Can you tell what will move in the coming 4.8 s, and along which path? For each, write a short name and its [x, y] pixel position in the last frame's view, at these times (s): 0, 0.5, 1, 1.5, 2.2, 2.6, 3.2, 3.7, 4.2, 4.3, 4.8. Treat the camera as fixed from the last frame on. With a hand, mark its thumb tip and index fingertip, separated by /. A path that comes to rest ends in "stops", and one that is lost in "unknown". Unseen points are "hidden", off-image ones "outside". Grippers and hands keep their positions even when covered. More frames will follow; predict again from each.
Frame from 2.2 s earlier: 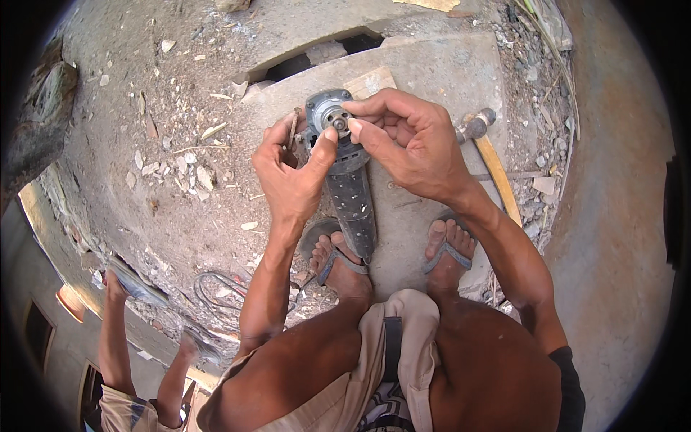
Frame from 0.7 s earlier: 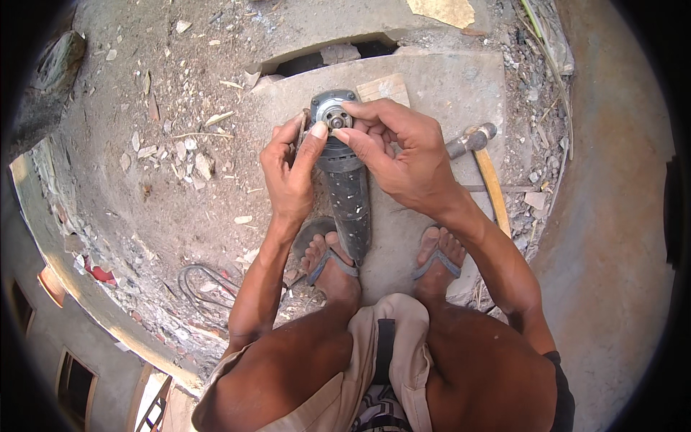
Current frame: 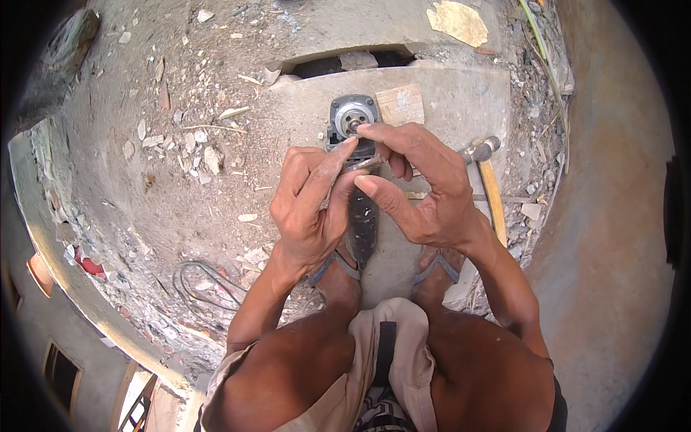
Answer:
dark angle grinder: [360, 186] [360, 186] [363, 187] [370, 188] [365, 185] [363, 185] [363, 187] [367, 185] [365, 186] [365, 188] [368, 206]
round metal flange nut: [354, 122] [354, 122] [362, 125] [376, 126] [365, 124] [359, 125] [358, 123] [360, 124] [361, 124] [362, 123] [376, 124]
metal drill bit: [364, 164] [437, 152] [402, 129] [397, 131] [389, 116] [406, 129] [435, 150] [419, 146] hidden hidden hidden
thin metal nail: hidden [415, 167] [415, 167] [415, 167] [415, 167] [415, 167] [415, 167] [396, 150] [366, 124] stops
left hand: [352, 171]/[347, 146] [379, 152]/[344, 103] [387, 133]/[371, 99] [392, 137]/[381, 99] [387, 133]/[371, 99] [384, 131]/[365, 98] [382, 130]/[362, 97] [386, 132]/[364, 96] [378, 135]/[353, 103] [379, 135]/[357, 102] [392, 138]/[375, 101]
right hand: [370, 179]/[371, 135] [472, 175]/[473, 164] [431, 159]/[431, 148] [401, 188]/[410, 170] [426, 122]/[432, 127] [431, 163]/[431, 158] [447, 178]/[445, 162] [424, 171]/[420, 157] [384, 149]/[384, 137] [381, 143]/[382, 133] [382, 153]/[386, 142]

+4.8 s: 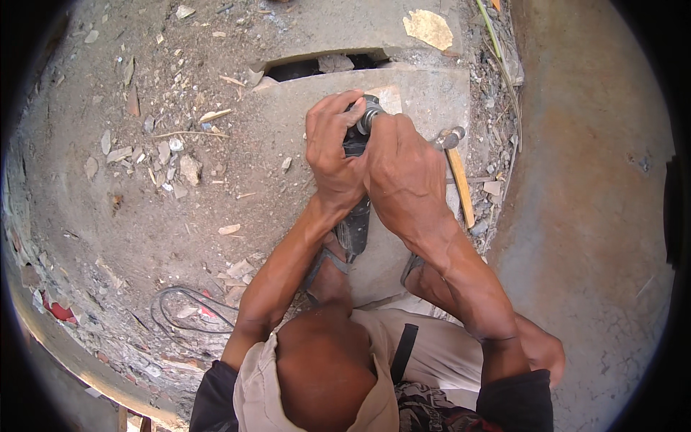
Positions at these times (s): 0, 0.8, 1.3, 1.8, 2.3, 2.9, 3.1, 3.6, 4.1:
dark angle grinder: [357, 200] [354, 185] [357, 187] [360, 197] [363, 188] [355, 184] stops
round metal flange nut: [370, 121] [355, 121] [358, 121] [364, 121] [370, 121] [352, 120] [360, 119] stops
left hand: [375, 134]/[364, 101] [371, 128]/[345, 102] [365, 130]/[350, 102] [376, 134]/[364, 103] [372, 127]/[361, 101] [358, 133]/[344, 113] [363, 131]/[352, 114] stops
right hand: [373, 148]/[379, 137] [396, 115]/[402, 122] [381, 144]/[387, 126] [380, 143]/[386, 133] [400, 109]/[410, 118] [371, 140]/[382, 143] [372, 136]/[384, 144] [373, 147]/[378, 134] [390, 131]/[393, 126]

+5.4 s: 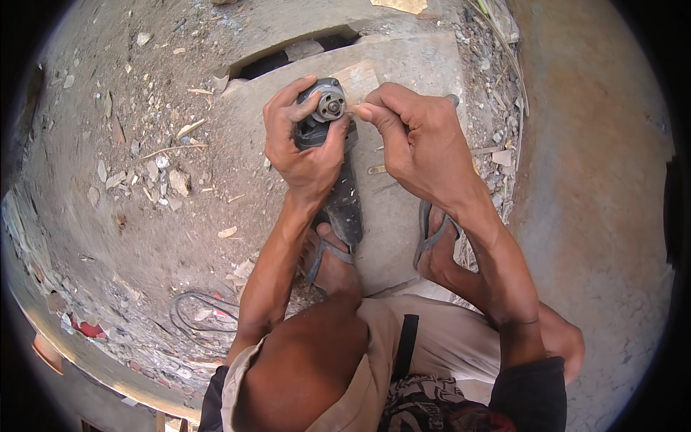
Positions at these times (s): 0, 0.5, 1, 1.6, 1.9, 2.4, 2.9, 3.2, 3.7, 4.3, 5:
round metal flange nut: [333, 106] [334, 107] [324, 107] [336, 106] [338, 107] [322, 110] [324, 111] [323, 110] [312, 111] stops
thin metal nail: [349, 112] [339, 120] [344, 100] [343, 107] [343, 106] [343, 104] [331, 102] [326, 100] [337, 102] stops
left hand: [345, 115]/[318, 98] [342, 117]/[319, 99] [345, 114]/[313, 99] [344, 117]/[321, 100] [347, 115]/[328, 98] [345, 115]/[310, 103] [341, 116]/[309, 105] [342, 117]/[308, 105] [334, 117]/[296, 98] [330, 119]/[295, 106] [332, 120]/[297, 105]
right hand: [370, 115]/[374, 123] [357, 134]/[357, 131] [358, 95]/[368, 108] [360, 126]/[366, 125] [366, 109]/[368, 102] [364, 100]/[374, 110] [346, 122]/[356, 117] [345, 108]/[357, 111] [357, 95]/[367, 116] [345, 99]/[345, 112] [346, 101]/[344, 110]

